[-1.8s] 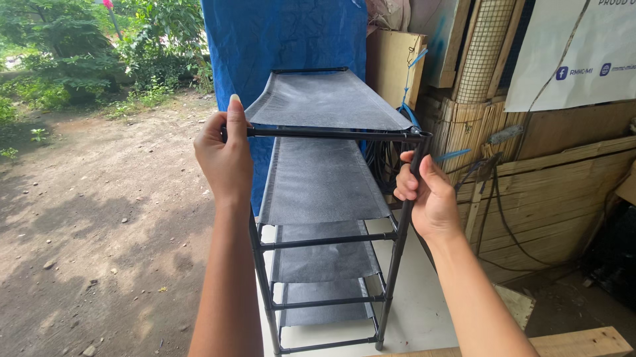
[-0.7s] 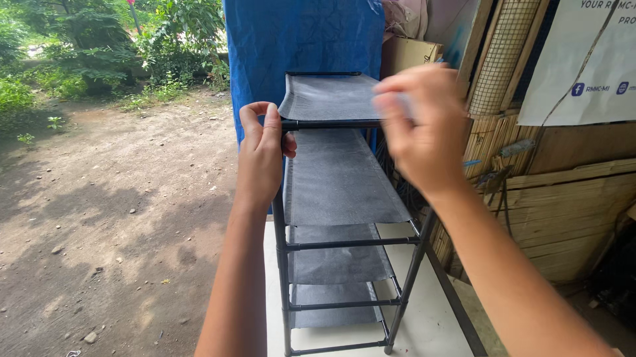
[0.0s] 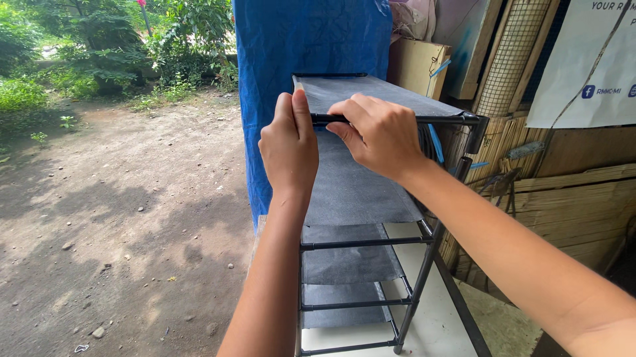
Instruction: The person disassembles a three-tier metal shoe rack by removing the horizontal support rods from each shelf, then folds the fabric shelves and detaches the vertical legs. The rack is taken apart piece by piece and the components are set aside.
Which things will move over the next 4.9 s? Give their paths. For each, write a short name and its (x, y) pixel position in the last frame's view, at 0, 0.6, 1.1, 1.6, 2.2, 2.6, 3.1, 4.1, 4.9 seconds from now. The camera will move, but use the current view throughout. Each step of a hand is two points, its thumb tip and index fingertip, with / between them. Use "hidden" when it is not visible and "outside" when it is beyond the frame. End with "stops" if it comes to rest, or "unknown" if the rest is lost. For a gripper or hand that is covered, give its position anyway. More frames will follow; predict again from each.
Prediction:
black shoe rack with grey fabric shelves: (353, 213) (358, 213) (352, 211) (356, 213) (354, 213) (354, 213) (352, 211) (345, 218) (342, 221)
left hand: (298, 91)/(301, 118) (293, 93)/(305, 121) (290, 92)/(303, 116) (294, 95)/(307, 121) (289, 96)/(304, 122) (291, 98)/(304, 124) (286, 92)/(299, 118) (270, 95)/(283, 127) (400, 109)/(411, 137)
right hand: (326, 126)/(336, 115) (318, 123)/(328, 123) (319, 128)/(327, 114) (321, 124)/(321, 121) (317, 121)/(321, 111) (322, 122)/(320, 124) (319, 127)/(324, 114) (461, 72)/(454, 76) (460, 103)/(456, 105)

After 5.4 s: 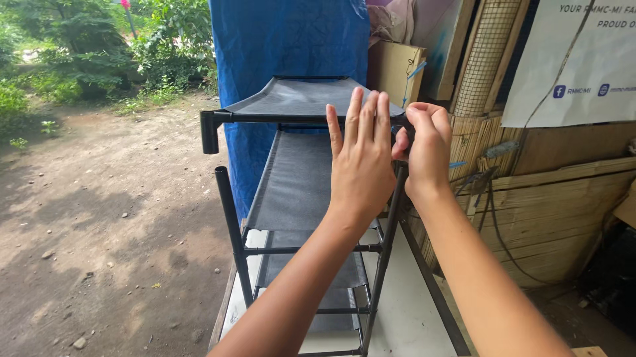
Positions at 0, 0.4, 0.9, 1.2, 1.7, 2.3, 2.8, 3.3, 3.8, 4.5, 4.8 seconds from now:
black shoe rack with grey fabric shelves: (303, 218) (307, 218) (318, 216) (333, 212) (309, 184) (351, 185) (354, 177) (354, 174) (336, 174) (328, 187) (335, 188)
grey fabric shelf with black rods: (308, 98) (316, 104) (324, 102) (334, 103) (316, 85) (370, 87) (371, 81) (373, 80) (350, 76) (339, 93) (342, 91)
left hand: (394, 137)/(383, 94) (390, 129)/(384, 127) (225, 119)/(254, 136) (246, 125)/(277, 162) (361, 127)/(382, 152) (303, 132)/(319, 131) (299, 176)/(302, 185) (326, 164)/(338, 165) (326, 173)/(344, 177) (278, 183)/(289, 189) (291, 182)/(302, 187)
right hand: (416, 108)/(411, 110) (414, 113)/(408, 115) (437, 114)/(435, 123) (457, 109)/(456, 127) (406, 165)/(379, 163) (430, 145)/(428, 181) (449, 140)/(451, 174) (449, 142)/(448, 173) (488, 130)/(486, 160) (494, 137)/(508, 147) (398, 184)/(395, 200)

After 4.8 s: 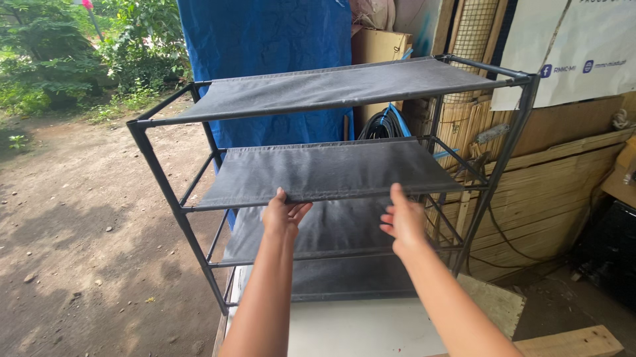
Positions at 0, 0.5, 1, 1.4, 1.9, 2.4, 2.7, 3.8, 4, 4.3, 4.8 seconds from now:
black shoe rack with grey fabric shelves: (328, 193) (311, 207) (291, 214) (299, 213) (310, 208) (307, 214) (302, 216) (318, 224) (321, 221) (330, 225) (330, 229)
grey fabric shelf with black rods: (328, 89) (304, 85) (278, 94) (286, 95) (298, 88) (292, 91) (289, 94) (287, 101) (291, 103) (289, 107) (305, 109)
left hand: (280, 189)/(292, 193) (296, 193)/(306, 190) (322, 193)/(329, 191) (346, 201)/(354, 209) (270, 92)/(271, 61) (229, 104)/(234, 103) (223, 141)/(218, 166) (353, 129)/(349, 135) (365, 132)/(361, 133) (400, 145)/(387, 148) (404, 152)/(393, 150)
right hand: (394, 185)/(391, 201) (372, 161)/(365, 158) (361, 158)/(350, 163) (359, 166)/(354, 170) (370, 163)/(363, 168) (371, 166)/(363, 172) (332, 203)/(336, 209) (360, 196)/(365, 207) (366, 191)/(375, 198) (370, 199)/(377, 195) (378, 201)/(382, 201)

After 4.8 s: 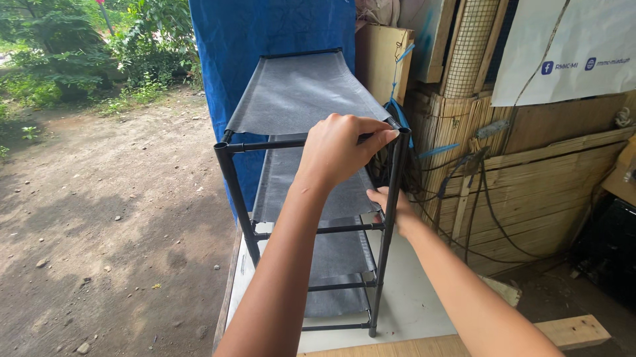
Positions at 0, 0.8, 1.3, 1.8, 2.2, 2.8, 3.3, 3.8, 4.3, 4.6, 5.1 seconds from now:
black shoe rack with grey fabric shelves: (328, 210) (315, 215) (319, 213) (312, 215) (314, 216) (314, 216) (313, 213) (311, 217) (314, 217) (312, 219) (315, 223)
left hand: (395, 133)/(386, 133) (353, 131)/(337, 136) (244, 118)/(225, 108) (211, 148)/(242, 159) (225, 160)/(256, 162) (214, 168)/(257, 176) (238, 160)/(244, 164) (221, 165)/(254, 163) (227, 146)/(252, 135) (259, 152)/(263, 141) (262, 144)/(259, 161)
right hand: (375, 187)/(379, 188) (395, 154)/(379, 156) (416, 145)/(393, 142) (422, 140)/(395, 156) (422, 124)/(404, 132) (423, 125)/(405, 138) (423, 122)/(404, 141) (417, 122)/(411, 130) (261, 173)/(242, 180) (254, 175)/(240, 181) (260, 177)/(246, 192)

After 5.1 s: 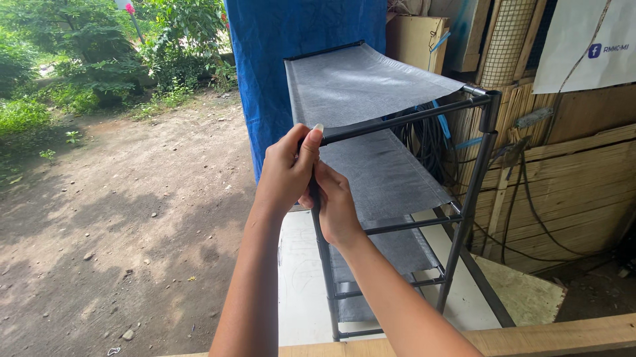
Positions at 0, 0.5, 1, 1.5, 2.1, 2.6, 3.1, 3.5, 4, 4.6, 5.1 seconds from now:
grey fabric shelf with black rods: (360, 86) (356, 86) (363, 64) (360, 74) (368, 96) (362, 102) (349, 97) (357, 109) (361, 115) (356, 117) (364, 100)
left hand: (319, 131)/(313, 150) (321, 127)/(315, 144) (309, 56)/(308, 86) (300, 79)/(307, 112) (334, 103)/(342, 136) (323, 117)/(330, 145) (330, 112)/(341, 136) (325, 102)/(337, 128) (331, 117)/(338, 142) (329, 104)/(315, 127) (357, 45)/(355, 111)
right hand: (315, 166)/(302, 180) (311, 163)/(302, 184) (313, 156)/(293, 192) (469, 82)/(459, 104) (354, 131)/(360, 119) (347, 139)/(347, 131) (353, 131)/(338, 129) (342, 129)/(344, 112) (344, 140)/(349, 130) (364, 132)/(364, 131) (374, 103)/(382, 91)

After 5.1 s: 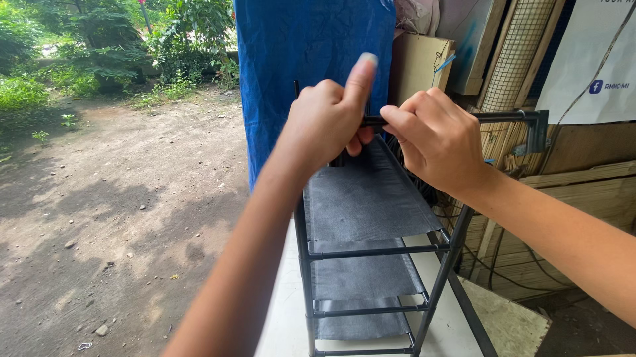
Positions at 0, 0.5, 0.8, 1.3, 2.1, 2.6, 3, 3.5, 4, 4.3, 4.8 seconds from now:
grey fabric shelf with black rods: (373, 124) (364, 125) (365, 124) (356, 134) (362, 122) (360, 122) (372, 117) (370, 132) (368, 143) (374, 155) (377, 168)
left hand: (371, 67)/(362, 134) (362, 164)/(344, 172) (356, 161)/(338, 167) (361, 168)/(335, 177) (363, 160)/(345, 169) (364, 170)/(340, 175) (354, 108)/(354, 156) (379, 157)/(374, 163) (381, 182)/(354, 199) (402, 207)/(371, 209) (393, 251)/(359, 242)
right hand: (383, 128)/(393, 117) (363, 156)/(370, 142) (359, 152)/(364, 144) (365, 156)/(379, 181) (355, 156)/(367, 145) (363, 162)/(374, 152) (370, 179)/(376, 160) (357, 189)/(382, 158) (474, 77)/(491, 75) (477, 115)/(482, 114) (465, 132)/(467, 132)

